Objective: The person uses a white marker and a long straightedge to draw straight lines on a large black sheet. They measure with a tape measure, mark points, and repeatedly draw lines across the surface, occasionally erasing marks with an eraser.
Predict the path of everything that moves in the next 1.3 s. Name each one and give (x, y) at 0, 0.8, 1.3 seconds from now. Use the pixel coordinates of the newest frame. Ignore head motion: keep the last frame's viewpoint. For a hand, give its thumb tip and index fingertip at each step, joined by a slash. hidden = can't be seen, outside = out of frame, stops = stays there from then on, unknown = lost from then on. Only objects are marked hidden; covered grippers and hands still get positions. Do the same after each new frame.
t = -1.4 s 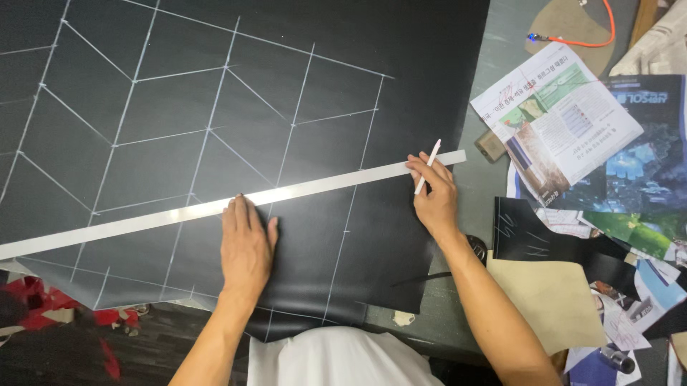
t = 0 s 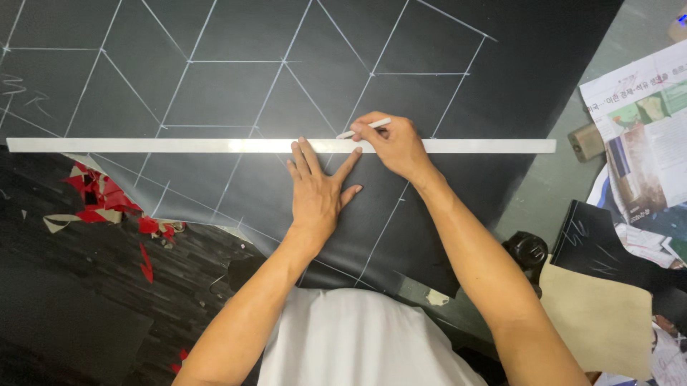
long white straightedge: (281, 146) (280, 152) (291, 160)
white marker pen: (365, 129) (474, 130) (496, 149)
left hand: (360, 185)/(358, 145) (358, 185)/(354, 145) (310, 189)/(300, 161)
right hand: (358, 127)/(353, 127) (463, 130)/(458, 120) (468, 165)/(473, 148)

